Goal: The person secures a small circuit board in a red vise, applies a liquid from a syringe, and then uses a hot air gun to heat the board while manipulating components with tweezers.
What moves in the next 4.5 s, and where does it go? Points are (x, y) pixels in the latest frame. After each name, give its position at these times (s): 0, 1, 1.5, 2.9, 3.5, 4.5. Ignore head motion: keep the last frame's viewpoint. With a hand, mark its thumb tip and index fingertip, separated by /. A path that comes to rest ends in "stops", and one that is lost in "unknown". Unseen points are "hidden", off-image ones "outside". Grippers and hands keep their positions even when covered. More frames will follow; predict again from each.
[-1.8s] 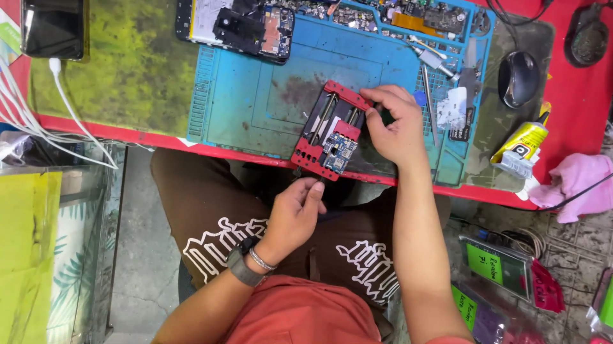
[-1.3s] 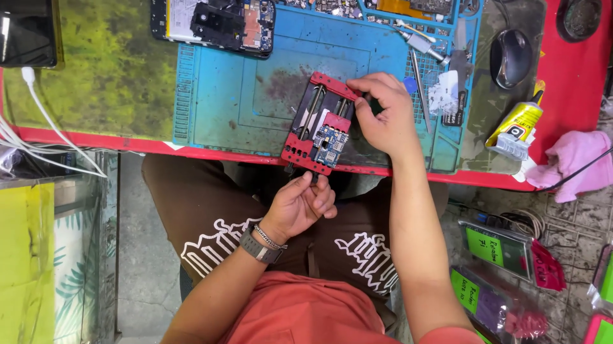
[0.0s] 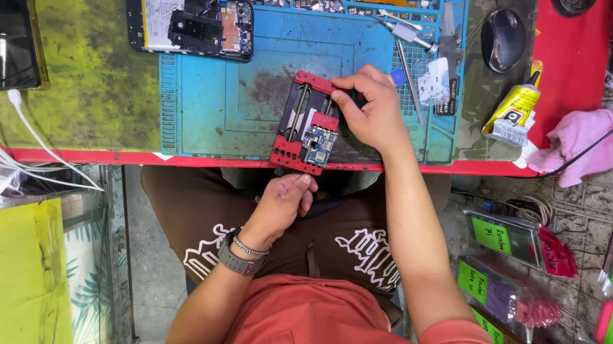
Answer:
red vise with small circuit board: (306, 123) (306, 123) (308, 122) (308, 81) (292, 82) (310, 88)
left hand: (308, 177)/(317, 188) (304, 178)/(317, 190) (316, 179)/(304, 153) (328, 134)/(282, 97) (307, 132)/(261, 97) (304, 136)/(286, 109)
right hand: (332, 92)/(332, 83) (333, 92)/(330, 82) (333, 92)/(332, 81) (351, 96)/(342, 54) (330, 90)/(335, 88) (336, 129)/(343, 79)

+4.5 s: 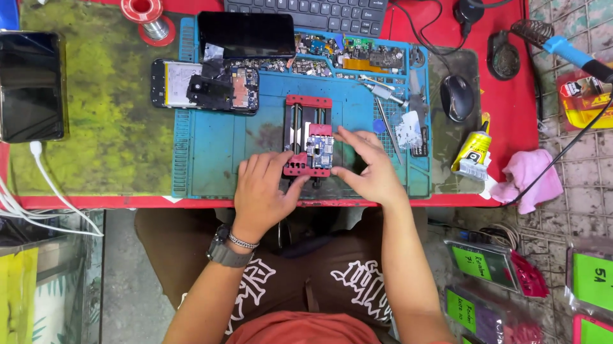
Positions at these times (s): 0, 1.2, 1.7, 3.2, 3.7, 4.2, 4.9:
white flux syringe: hidden hidden hidden hidden (284, 127) (312, 207) (263, 202)
thin translucent needle cap: hidden hidden hidden hidden hidden (346, 186) (358, 102)
left hand: (307, 176)/(292, 154) outside outside outside (278, 103)/(284, 100) (287, 218)/(283, 211) (266, 211)/(267, 192)
right hand: (332, 170)/(338, 129) (352, 153)/(348, 135) (347, 161)/(342, 146) (347, 156)/(343, 140) (356, 159)/(352, 144) (354, 200)/(347, 180) (356, 115)/(352, 109)

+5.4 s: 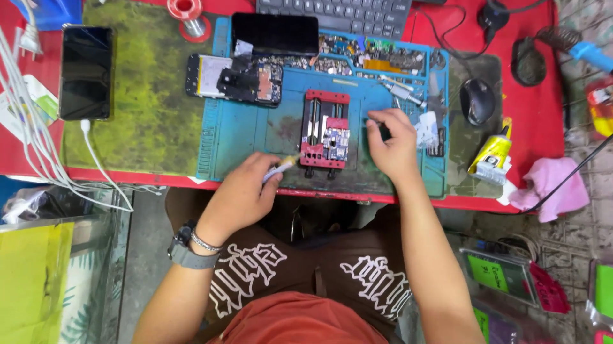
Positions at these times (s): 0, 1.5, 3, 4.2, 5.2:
white flux syringe: (273, 173) (282, 171) (287, 170) (288, 171) (296, 167)
left hand: (279, 178)/(283, 163) (277, 177)/(261, 188) (283, 176)/(269, 187) (284, 179)/(269, 190) (291, 179)/(276, 192)
right hand: (371, 121)/(368, 115) (374, 127)/(371, 125) stops

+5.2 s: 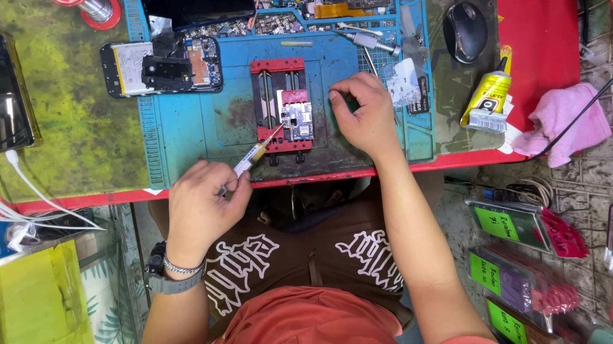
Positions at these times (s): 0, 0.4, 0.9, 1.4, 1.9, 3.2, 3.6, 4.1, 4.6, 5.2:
white flux syringe: (247, 161) (248, 161) (242, 156) (232, 120) (244, 109) (255, 122) (256, 124) (255, 123) (177, 132) (186, 129)
thin translucent needle cap: (296, 43) (296, 43) (296, 43) (296, 43) (292, 37) (252, 69) (252, 73) (252, 100) (184, 104) (193, 113)
metal tweezers: (371, 63) (371, 63) (371, 63) (371, 63) (371, 63) (371, 63) (371, 63) (371, 63) (380, 80) (387, 84)
left hand: (245, 175)/(228, 195) (246, 174)/(232, 194) (240, 170)/(227, 192) (210, 134)/(193, 112) (200, 134)/(187, 110) (208, 144)/(204, 124) (212, 145)/(208, 126) (216, 145)/(215, 124) (152, 154)/(151, 138) (174, 157)/(166, 143)
right hand: (336, 90)/(331, 92) (335, 91)/(331, 93) (335, 91)/(331, 92) (328, 93)/(325, 92) (300, 45)/(296, 36) (242, 77)/(241, 64) (237, 87)/(232, 81) (237, 108)/(236, 105) (388, 99)/(398, 90) (391, 107)/(395, 106)

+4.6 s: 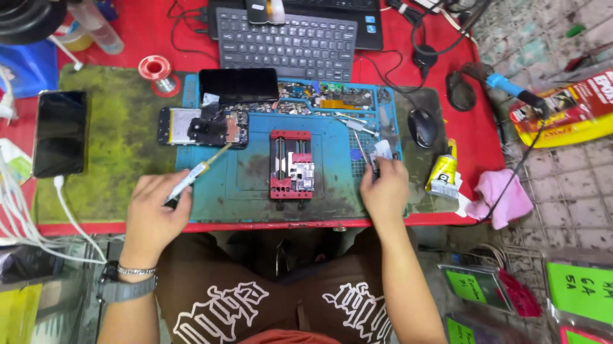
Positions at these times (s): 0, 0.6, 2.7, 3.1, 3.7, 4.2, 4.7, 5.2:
metal tweezers: (364, 153) (369, 156) hidden (235, 173) (235, 178) stops
black hot air gun: hidden hidden outside outside (423, 187) (394, 165) (365, 134) (381, 115)
left hand: (187, 188)/(191, 175) (204, 193)/(201, 180) unknown
right hand: (370, 167)/(377, 161) (372, 172)/(375, 171) outside unknown

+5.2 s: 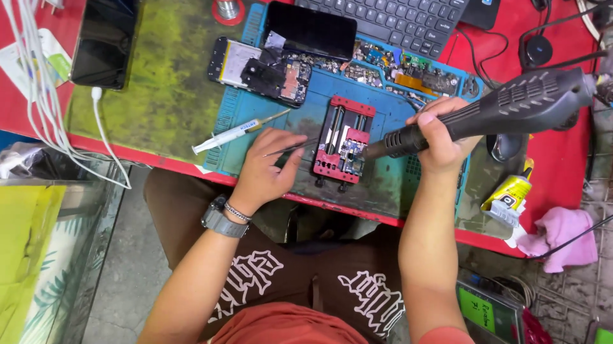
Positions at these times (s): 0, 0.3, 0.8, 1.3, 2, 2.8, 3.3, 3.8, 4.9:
metal tweezers: (285, 149) (294, 148) (301, 148) (308, 156) (309, 157) (313, 159) stops
black hot air gun: (479, 117) (474, 123) (484, 117) (460, 91) (456, 96) (458, 99) (462, 105) (463, 107) (461, 118)
left hand: (300, 148)/(307, 139) (303, 146)/(311, 138) (314, 149)/(320, 144) (322, 158)/(327, 150) (323, 159)/(327, 152) stops
right hand: (420, 118)/(426, 124) (420, 123)/(423, 130) (484, 121)/(457, 105) (460, 108)/(463, 81) (418, 123)/(435, 85) (418, 125)/(429, 88) (417, 134)/(425, 98) (412, 136)/(427, 99) (408, 146)/(421, 108)

